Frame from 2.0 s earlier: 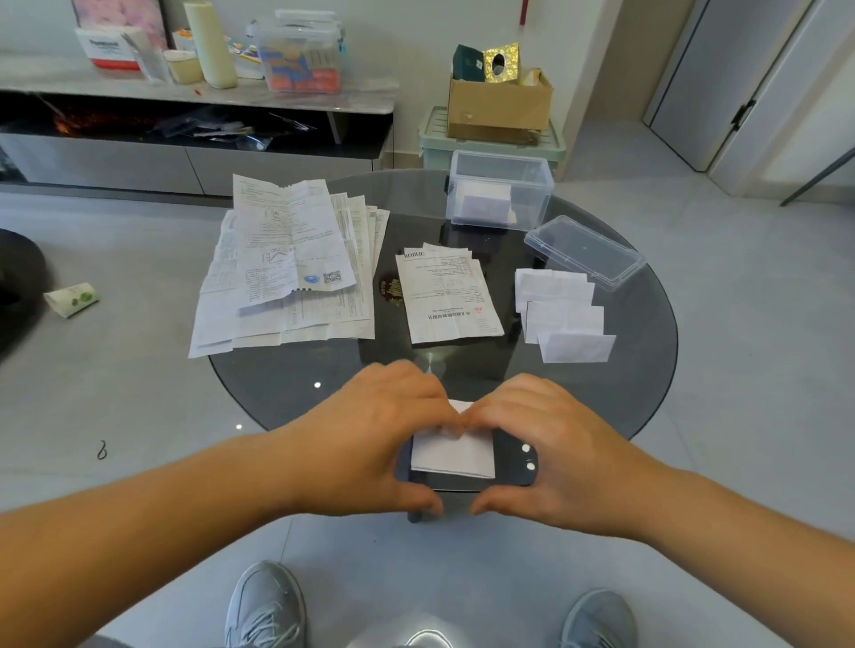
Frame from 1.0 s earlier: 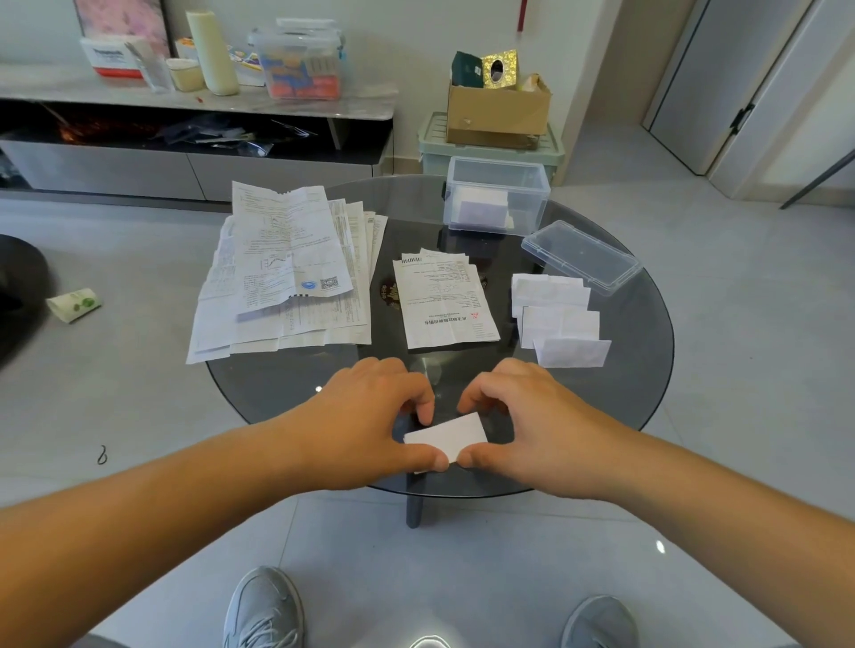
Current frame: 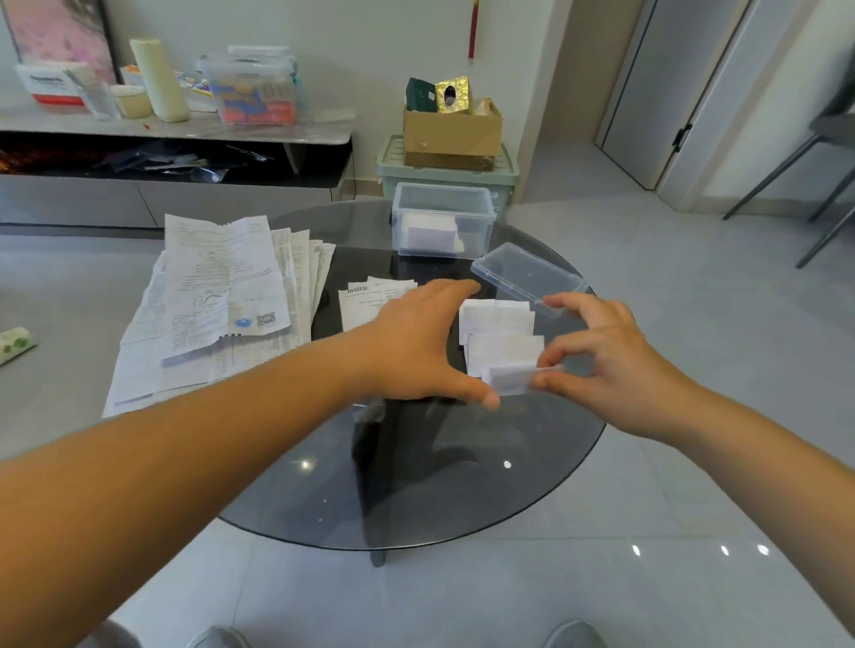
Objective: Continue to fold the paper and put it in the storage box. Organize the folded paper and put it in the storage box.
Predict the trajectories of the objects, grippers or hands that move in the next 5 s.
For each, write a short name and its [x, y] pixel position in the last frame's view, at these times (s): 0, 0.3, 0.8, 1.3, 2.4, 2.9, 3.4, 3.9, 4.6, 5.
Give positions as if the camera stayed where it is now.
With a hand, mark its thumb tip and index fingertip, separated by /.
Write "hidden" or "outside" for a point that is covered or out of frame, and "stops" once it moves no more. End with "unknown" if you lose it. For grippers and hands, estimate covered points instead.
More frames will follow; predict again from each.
small folded white paper: [518, 379] [514, 374] [509, 348] [502, 354] [512, 347] [514, 339] hidden hidden hidden hidden
bunch of folded white papers: [500, 339] [500, 339] [504, 333] [500, 340] [513, 348] [517, 339] [504, 335] [500, 344] [500, 323] [503, 170]
left hand: [502, 400]/[486, 287] [500, 390]/[489, 283] [499, 363]/[498, 313] [506, 365]/[498, 324] [509, 374]/[519, 311] [498, 360]/[516, 293] [496, 346]/[508, 280] [495, 347]/[504, 300] [502, 329]/[502, 275] [442, 222]/[436, 167]
right hand: [527, 386]/[538, 388] [506, 394]/[534, 362] [503, 367]/[514, 329] [514, 348]/[521, 347] [500, 380]/[516, 338] [502, 370]/[502, 310] [501, 338]/[490, 294] [510, 346]/[499, 298] [510, 333]/[506, 329] [511, 167]/[506, 170]

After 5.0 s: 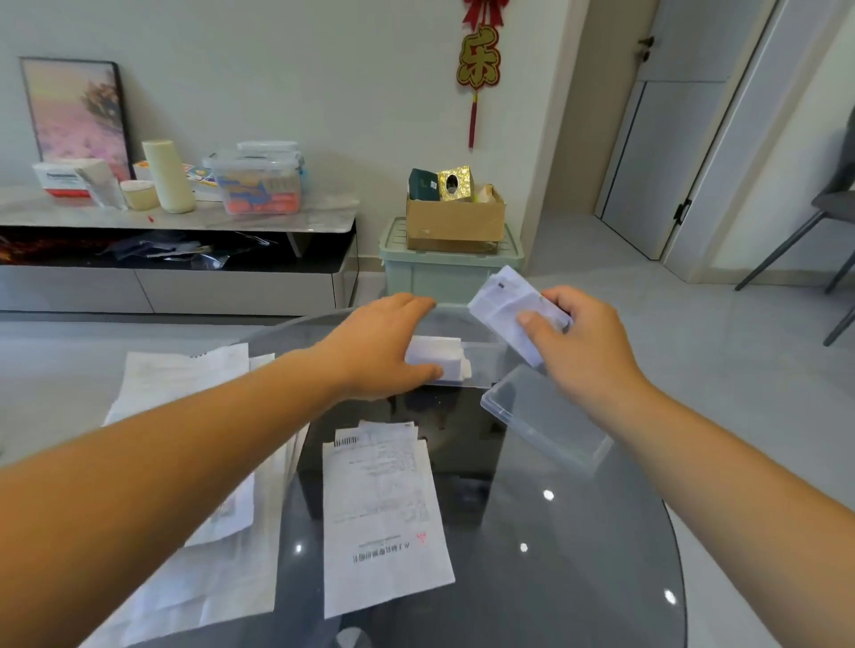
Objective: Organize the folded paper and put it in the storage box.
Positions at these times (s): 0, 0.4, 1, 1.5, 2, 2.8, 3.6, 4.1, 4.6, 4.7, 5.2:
bunch of folded white papers: [516, 313] [467, 279] [467, 281] [469, 282] [468, 282] [437, 320] [428, 339] [439, 343] [441, 343] [441, 341] [433, 329]
left hand: [445, 366]/[438, 298] [460, 374]/[432, 340] [464, 384]/[443, 343] [459, 385]/[452, 327] [458, 373]/[444, 334] [445, 368]/[434, 332] [447, 370]/[435, 334] [443, 374]/[438, 315] [440, 375]/[435, 325] [439, 377]/[436, 321] [430, 376]/[426, 301]
right hand: [525, 310]/[520, 314] [480, 280]/[477, 288] [477, 279]/[473, 285] [478, 278]/[474, 279] [479, 279]/[477, 283] [434, 330]/[438, 331] [422, 328]/[438, 350] [419, 350]/[433, 347] [428, 374]/[428, 336] [430, 372]/[429, 339] [428, 374]/[429, 311]

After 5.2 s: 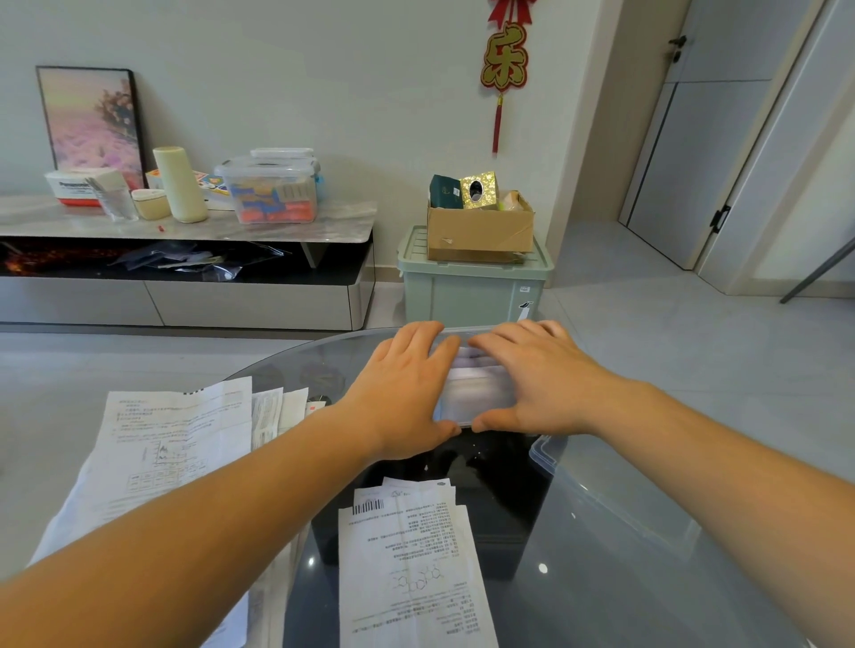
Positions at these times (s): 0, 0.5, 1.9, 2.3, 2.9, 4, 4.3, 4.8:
receipt with red logo: [413, 575] [413, 575] outside [438, 633] [442, 638] outside outside outside
left hand: [469, 422]/[463, 328] [437, 458]/[419, 376] outside outside outside outside outside outside
right hand: [467, 420]/[465, 339] [507, 451]/[509, 408] outside outside/[499, 636] outside/[485, 637] outside outside outside

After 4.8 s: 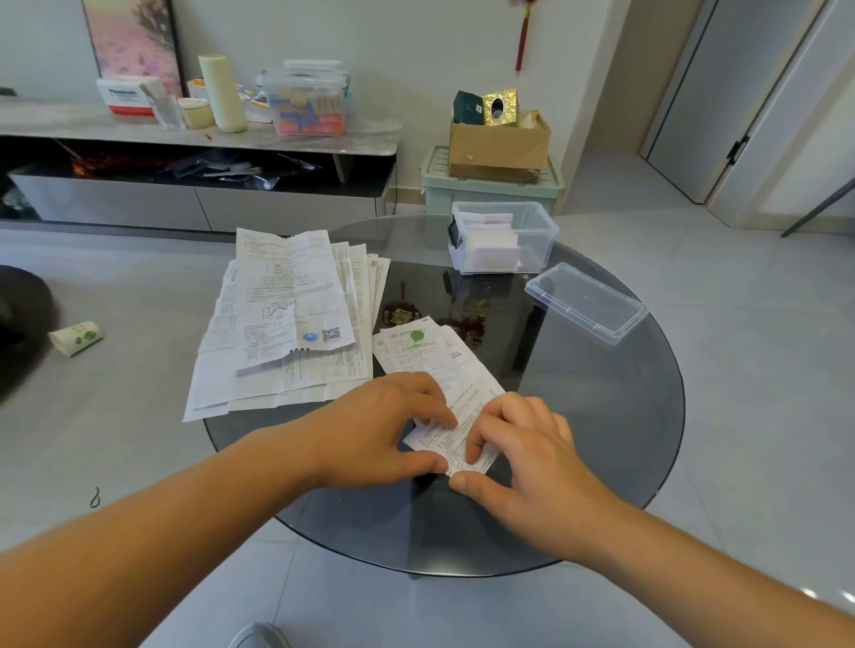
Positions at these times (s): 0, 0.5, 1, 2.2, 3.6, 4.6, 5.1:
receipt with red logo: [461, 426] [463, 418] [483, 415] [483, 395] [532, 341] stops
receipt with green sticker: [429, 358] [429, 358] [429, 358] [429, 358] [437, 381] [424, 365] [426, 373]
left hand: [453, 462]/[462, 423] [452, 443]/[458, 416] [488, 414]/[477, 379] [483, 406]/[470, 354] [436, 436]/[443, 392] [438, 390]/[443, 354] [445, 403]/[442, 360]
right hand: [443, 476]/[466, 460] [486, 434]/[497, 440] [488, 412]/[512, 412] [489, 450]/[485, 414] [446, 448]/[442, 387] [438, 393]/[439, 378] [441, 408]/[438, 385]

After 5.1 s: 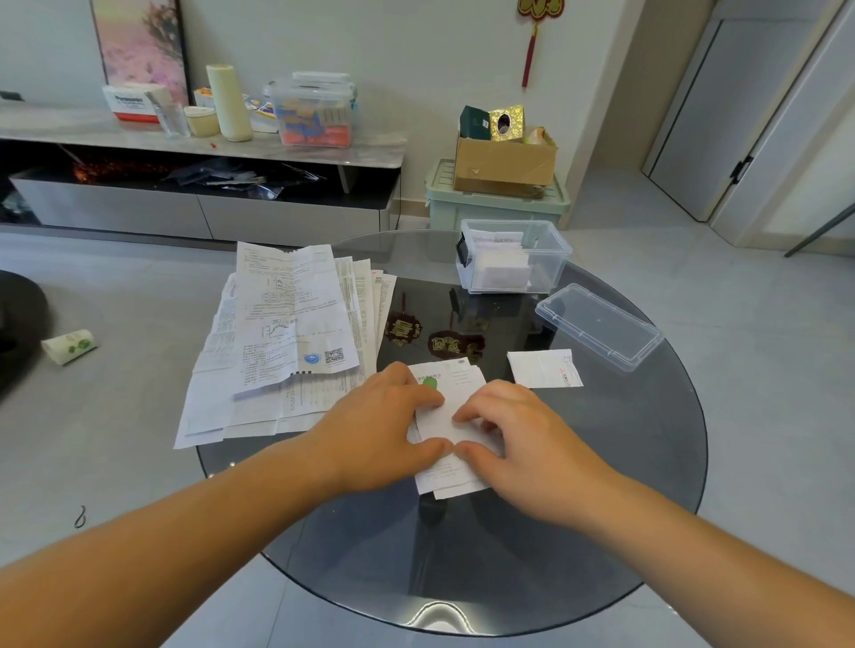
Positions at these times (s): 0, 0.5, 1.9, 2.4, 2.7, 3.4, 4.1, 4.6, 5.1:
receipt with green sticker: [445, 418] [459, 437] [474, 421] [475, 425] [477, 427] [548, 367] [540, 373] [544, 373] [547, 374]
left hand: [455, 435]/[451, 387] [435, 421]/[452, 399] [473, 422]/[470, 396] [466, 426]/[468, 395] [478, 429]/[466, 405] [535, 358]/[535, 345] [546, 386]/[530, 346] [552, 391]/[535, 336] [540, 389]/[523, 340]
right hand: [451, 440]/[447, 414] [443, 475]/[455, 422] [478, 436]/[487, 407] [479, 438]/[488, 411] [485, 433]/[503, 423] [563, 356]/[560, 353] [558, 372]/[546, 355] [561, 374]/[554, 350] [562, 374]/[561, 371]

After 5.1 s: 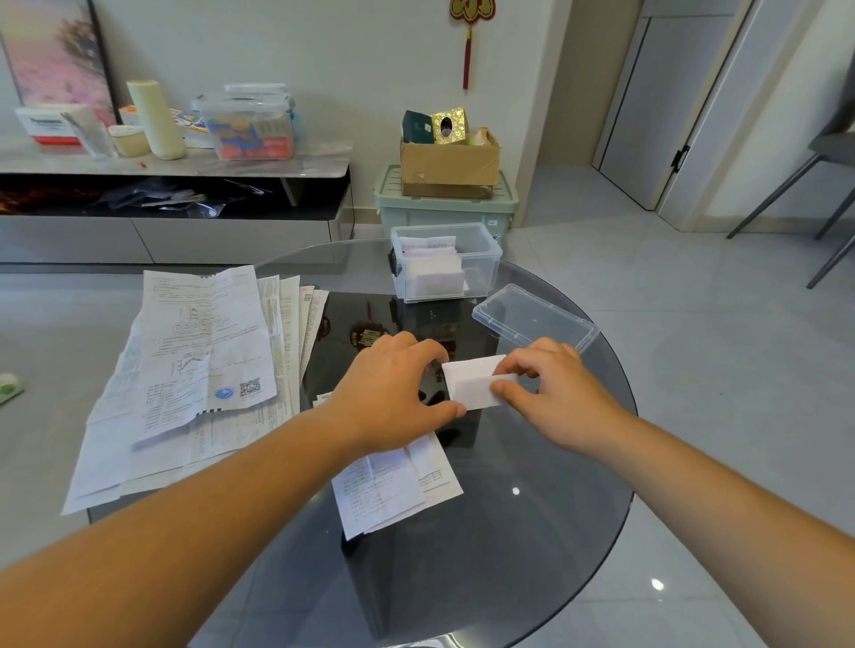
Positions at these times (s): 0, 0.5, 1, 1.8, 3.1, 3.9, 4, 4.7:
receipt with green sticker: [478, 382] [483, 390] [481, 393] [477, 400] stops
receipt with green sticker: [375, 482] [375, 482] [375, 482] [367, 489] [353, 462] [369, 453] [368, 453] [365, 462]
left hand: [468, 400]/[452, 349] [436, 391]/[423, 349] [370, 447]/[364, 420] [369, 535]/[381, 472] [346, 419]/[362, 453] [369, 480]/[375, 432] [368, 479]/[374, 433] [361, 464]/[361, 460]
right hand: [493, 381]/[492, 378] [485, 385]/[487, 360] [437, 420]/[439, 407] [381, 543]/[376, 493] [378, 464]/[377, 463] [372, 483]/[379, 458] [373, 487]/[380, 454] [385, 455]/[395, 467]

